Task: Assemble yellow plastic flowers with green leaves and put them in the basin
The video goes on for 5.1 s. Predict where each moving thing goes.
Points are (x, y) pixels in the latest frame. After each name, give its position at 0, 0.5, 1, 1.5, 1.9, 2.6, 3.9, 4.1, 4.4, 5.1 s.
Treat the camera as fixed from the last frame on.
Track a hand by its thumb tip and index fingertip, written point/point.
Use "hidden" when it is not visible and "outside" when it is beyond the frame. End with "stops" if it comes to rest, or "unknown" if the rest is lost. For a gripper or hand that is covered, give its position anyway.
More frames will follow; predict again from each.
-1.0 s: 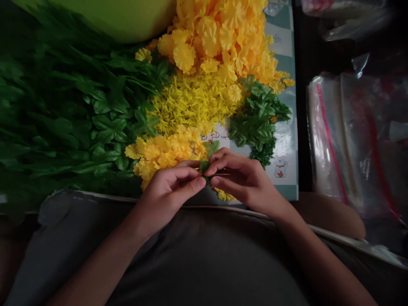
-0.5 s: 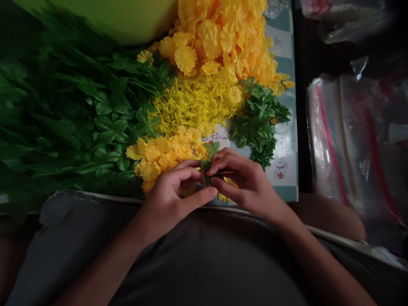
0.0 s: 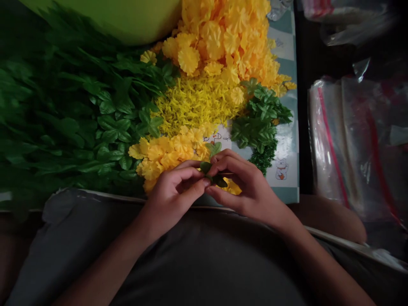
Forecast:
artificial flower stem with green leaves: (209, 173) (208, 172) (214, 175) (206, 165) (212, 167) (217, 175) (214, 175) (213, 176) stops
left hand: (210, 180)/(211, 186) (217, 183)/(213, 186) (214, 181)/(211, 187) (205, 172)/(203, 175) (207, 172)/(207, 176) (215, 180)/(210, 187) (217, 182)/(217, 183) (218, 184)/(215, 187) (213, 183)/(207, 187) (211, 177)/(220, 162)
right hand: (208, 191)/(209, 181) (214, 185)/(212, 185) (265, 173)/(270, 182) (244, 155)/(240, 152) (254, 161)/(251, 163) (242, 159)/(248, 157) (219, 185)/(221, 184) (217, 185)/(220, 185) (212, 188)/(213, 185) (212, 182)/(217, 179)

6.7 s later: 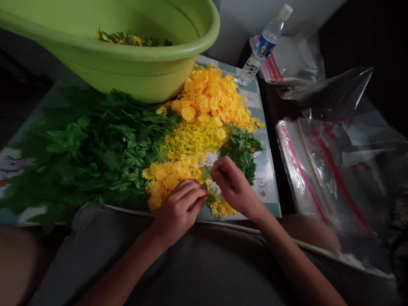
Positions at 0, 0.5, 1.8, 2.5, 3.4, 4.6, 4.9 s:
artificial flower stem with green leaves: (208, 194) (210, 190) (199, 190) (204, 191) (214, 194) (208, 194) (208, 191)
yellow flower petal piece: hidden hidden hidden (238, 186) (221, 187) (212, 186) (216, 187)
left hand: (206, 196)/(211, 197) (207, 193)/(212, 191) (200, 186)/(202, 174) (207, 187)/(211, 187) (211, 194)/(216, 202) (206, 193)/(210, 192) (200, 193)/(209, 185)
right hand: (215, 172)/(214, 176) (219, 189)/(215, 189) (220, 208)/(222, 208) (236, 183)/(238, 184) (225, 188)/(224, 177) (207, 198)/(209, 199) (218, 193)/(220, 195)

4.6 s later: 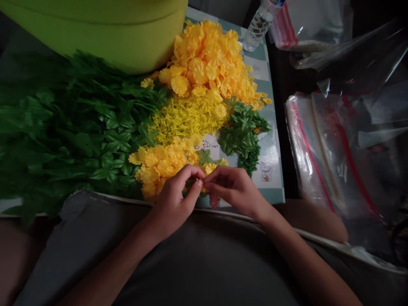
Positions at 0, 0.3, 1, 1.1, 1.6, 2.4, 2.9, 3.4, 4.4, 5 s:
artificial flower stem with green leaves: (203, 181) (202, 179) (208, 176) (207, 176) (203, 179) (207, 179) (207, 181) (210, 184) (214, 191) (214, 190)
yellow flower petal piece: (208, 173) (212, 174) (211, 180) (210, 180) (204, 179) (207, 179) (207, 181) (210, 184) (214, 191) (214, 190)
left hand: (200, 180)/(205, 180) (194, 180)/(205, 171) (211, 183)/(210, 185) (210, 184)/(208, 188) (201, 177)/(195, 185) (203, 177)/(196, 184) (206, 180)/(200, 186) (209, 187)/(204, 193) (210, 195)/(208, 199) (210, 194)/(207, 200)
right hand: (201, 187)/(204, 188) (214, 181)/(216, 183) (205, 190)/(203, 186) (205, 190)/(205, 186) (230, 160)/(227, 156) (220, 163)/(218, 156) (217, 170)/(210, 163) (218, 162)/(215, 158) stops

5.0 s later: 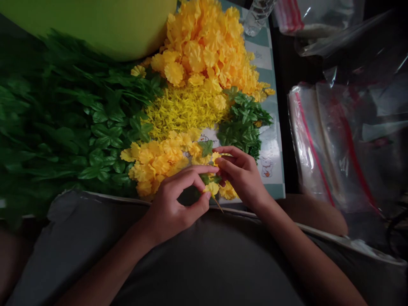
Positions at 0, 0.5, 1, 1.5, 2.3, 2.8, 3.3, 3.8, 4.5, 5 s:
artificial flower stem with green leaves: (212, 189) (212, 189) (212, 189) (212, 188) (211, 186) (210, 185) (209, 184) (209, 185) (209, 187) (204, 180)
yellow flower petal piece: (212, 189) (212, 189) (212, 189) (212, 188) (211, 186) (210, 185) (209, 184) (209, 185) (209, 187) (204, 180)
yellow flower petal piece: (216, 159) (215, 159) (216, 159) (215, 159) (213, 161) (209, 164) (210, 164) (214, 164) (210, 168) (214, 169)
left hand: (208, 193)/(205, 199) (207, 193)/(206, 198) (207, 194)/(206, 199) (207, 194)/(206, 198) (207, 191)/(205, 196) (207, 189)/(204, 193) (206, 187)/(203, 191) (207, 187)/(203, 192) (209, 188)/(203, 193) (205, 180)/(198, 186)
right hand: (215, 158)/(213, 153) (215, 158)/(213, 153) (216, 158)/(213, 153) (216, 158)/(213, 154) (216, 161)/(217, 151) (215, 163)/(210, 163) (208, 171)/(211, 167) (217, 159)/(219, 163) (207, 165)/(208, 167) (215, 160)/(215, 163)

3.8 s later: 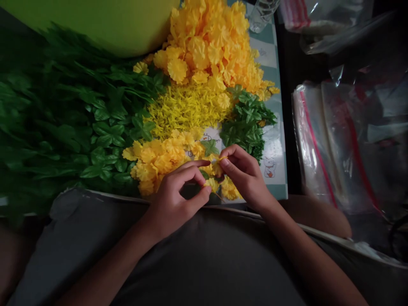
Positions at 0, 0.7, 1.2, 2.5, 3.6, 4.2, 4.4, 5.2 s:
artificial flower stem with green leaves: (212, 185) (213, 187) (208, 180) (206, 177) (205, 170) (200, 166) (203, 170) (206, 173)
yellow flower petal piece: (212, 185) (213, 187) (208, 180) (206, 177) (205, 170) (200, 166) (203, 170) hidden
yellow flower petal piece: (217, 164) (213, 168) (217, 169) (221, 162) (220, 167) (233, 158) (229, 164) (216, 177)
left hand: (210, 187)/(206, 192) (213, 189)/(206, 194) (209, 180)/(202, 186) (206, 176)/(198, 182) (201, 167)/(197, 174) (196, 165)/(195, 170) (201, 169)/(198, 175) (208, 175)/(205, 180)
right hand: (221, 159)/(222, 163) (210, 165)/(212, 167) (219, 159)/(218, 163) (217, 157)/(221, 168) (221, 175)/(216, 176) (230, 159)/(238, 163) (237, 170)/(241, 145) (223, 181)/(224, 174)

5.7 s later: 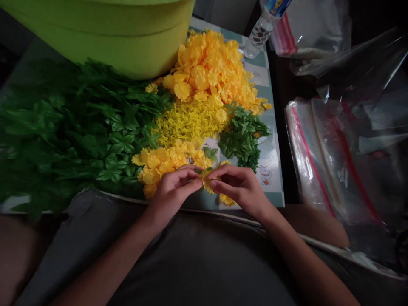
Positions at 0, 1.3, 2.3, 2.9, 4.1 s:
artificial flower stem with green leaves: (205, 178) (202, 180) (201, 179) (201, 178) (178, 187)
yellow flower petal piece: (208, 181) (202, 181) (201, 179) (202, 178) (171, 185)
left hand: (205, 179)/(205, 183) (201, 171)/(204, 176) (205, 178)/(200, 177) (202, 175)/(200, 174) (181, 157)/(191, 176)
right hand: (208, 186)/(207, 181) (208, 185)/(207, 180) (227, 166)/(224, 166) (230, 168)/(222, 158) (227, 168)/(228, 152)

